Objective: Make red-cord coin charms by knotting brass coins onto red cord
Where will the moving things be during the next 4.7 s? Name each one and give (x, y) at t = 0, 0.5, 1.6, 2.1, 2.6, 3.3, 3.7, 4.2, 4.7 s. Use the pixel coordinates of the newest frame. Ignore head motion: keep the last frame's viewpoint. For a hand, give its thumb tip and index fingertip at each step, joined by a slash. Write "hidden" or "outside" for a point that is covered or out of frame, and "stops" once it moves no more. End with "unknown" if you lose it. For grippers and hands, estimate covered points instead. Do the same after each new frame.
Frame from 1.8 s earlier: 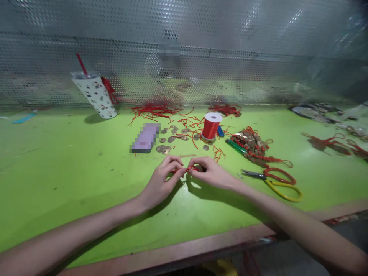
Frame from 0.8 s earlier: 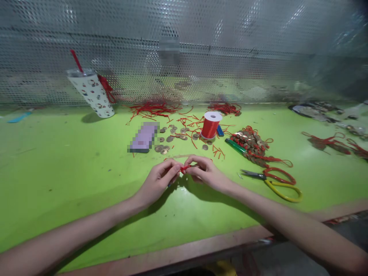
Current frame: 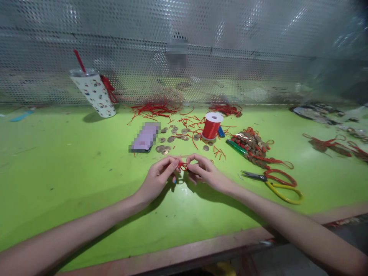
red-cord brass coin charm: (184, 166) (183, 168) (192, 167) (190, 165) (192, 164) (194, 173) stops
left hand: (183, 163)/(179, 172) (183, 162)/(182, 173) (183, 167)/(184, 176) (178, 162)/(178, 168) (178, 166)/(183, 158) (182, 175)/(187, 177) (183, 181)/(191, 185) (186, 190)/(193, 193) (188, 168)/(187, 168)
right hand: (185, 165)/(187, 167) (183, 165)/(185, 172) (183, 168)/(184, 176) (185, 163)/(186, 168) (187, 161)/(192, 170) (186, 162)/(191, 179) (189, 155)/(187, 169) (189, 154)/(185, 166) (188, 161)/(185, 166)

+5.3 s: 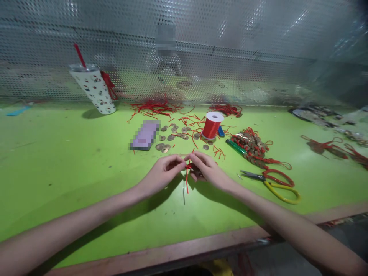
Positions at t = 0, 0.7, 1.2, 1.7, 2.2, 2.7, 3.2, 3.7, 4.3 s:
red-cord brass coin charm: (191, 169) (186, 167) (188, 169) (188, 169) (187, 171) (188, 175) (189, 171) (195, 168) (189, 158)
left hand: (190, 164)/(188, 171) (185, 162)/(181, 168) (185, 161)/(183, 166) (194, 172)/(183, 176) (193, 180)/(186, 179) (192, 186)/(184, 186) (194, 184)/(187, 181) (185, 165)/(180, 168) (176, 152)/(172, 155)
right hand: (187, 155)/(187, 165) (179, 168)/(186, 177) (185, 162)/(189, 175) (185, 164)/(190, 173) (186, 164)/(189, 172) (185, 164)/(187, 171) (187, 160)/(189, 167) (192, 151)/(186, 166) (193, 159)/(186, 160)

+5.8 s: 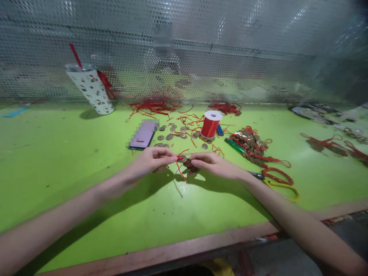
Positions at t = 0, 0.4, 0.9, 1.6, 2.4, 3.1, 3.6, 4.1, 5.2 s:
red-cord brass coin charm: (189, 163) (186, 166) (185, 169) (184, 169) (184, 174) (185, 168) (185, 167) (183, 170) (185, 170)
left hand: (180, 159)/(176, 164) (184, 162)/(178, 166) (184, 170)/(182, 173) (189, 175)/(183, 177) (191, 181)/(182, 184) (181, 167)/(179, 171) (183, 165)/(179, 169) (183, 167)/(178, 173) (188, 171)/(182, 172)
right hand: (189, 163)/(184, 168) (185, 162)/(184, 173) (181, 167)/(183, 176) (183, 164)/(185, 170) (183, 166)/(184, 172) (188, 156)/(184, 165) (184, 161)/(183, 164) (183, 169)/(181, 168) (183, 165)/(184, 169)

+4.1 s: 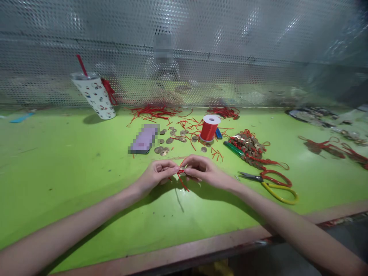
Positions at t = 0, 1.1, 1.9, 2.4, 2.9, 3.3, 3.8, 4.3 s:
red-cord brass coin charm: (183, 172) (185, 173) (185, 176) (190, 175) (192, 168) (192, 168) (194, 166) (195, 165)
left hand: (183, 170)/(178, 176) (187, 173)/(182, 174) (190, 181)/(184, 185) (171, 173)/(178, 177) (176, 172)/(180, 162) (180, 167)/(181, 173) (181, 169)/(177, 175) (178, 167)/(177, 171)
right hand: (183, 171)/(181, 171) (182, 168)/(184, 172) (181, 167)/(185, 172) (186, 161)/(182, 169) (184, 170)/(186, 166) (184, 171)/(185, 165) (185, 165)/(189, 161) (186, 164)/(190, 161)

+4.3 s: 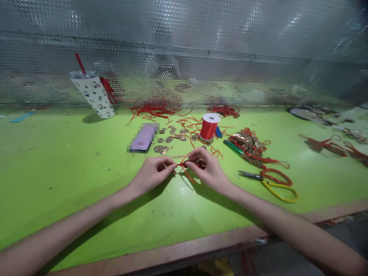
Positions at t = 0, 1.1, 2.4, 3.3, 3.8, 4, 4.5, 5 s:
red-cord brass coin charm: (194, 164) (188, 172) (191, 172) (185, 164) (181, 165) (180, 163) (181, 168) (180, 167)
left hand: (178, 166)/(176, 170) (186, 172)/(183, 177) (187, 171)/(181, 178) (175, 171)/(172, 178) (182, 190)/(183, 192) (179, 191)/(183, 193) (179, 193)/(188, 193) (187, 208)/(184, 196)
right hand: (186, 163)/(190, 160) (182, 166)/(184, 173) (188, 158)/(184, 169) (194, 157)/(191, 159) (181, 157)/(178, 158) (179, 152)/(177, 149) (183, 166)/(175, 162) (187, 163)/(181, 162)

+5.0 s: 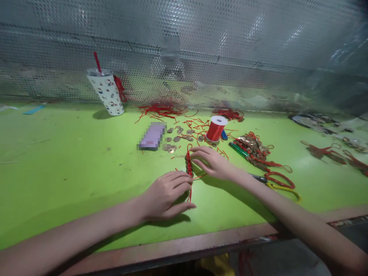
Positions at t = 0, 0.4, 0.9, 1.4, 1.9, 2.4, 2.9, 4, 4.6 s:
left hand: (196, 204)/(192, 193) (180, 175)/(181, 179) (180, 176)/(178, 180) (192, 173)/(193, 176) (189, 168)/(190, 166) (187, 176)/(190, 177) (188, 176)/(190, 177) (190, 177)/(189, 180) (190, 178)/(191, 181)
right hand: (194, 162)/(189, 161) (200, 180)/(200, 181) (200, 176)/(201, 178) (193, 172)/(194, 172) (195, 170)/(193, 170) (197, 174)/(194, 176) (197, 175)/(192, 175) (197, 176)/(196, 178) (198, 178)/(197, 180)

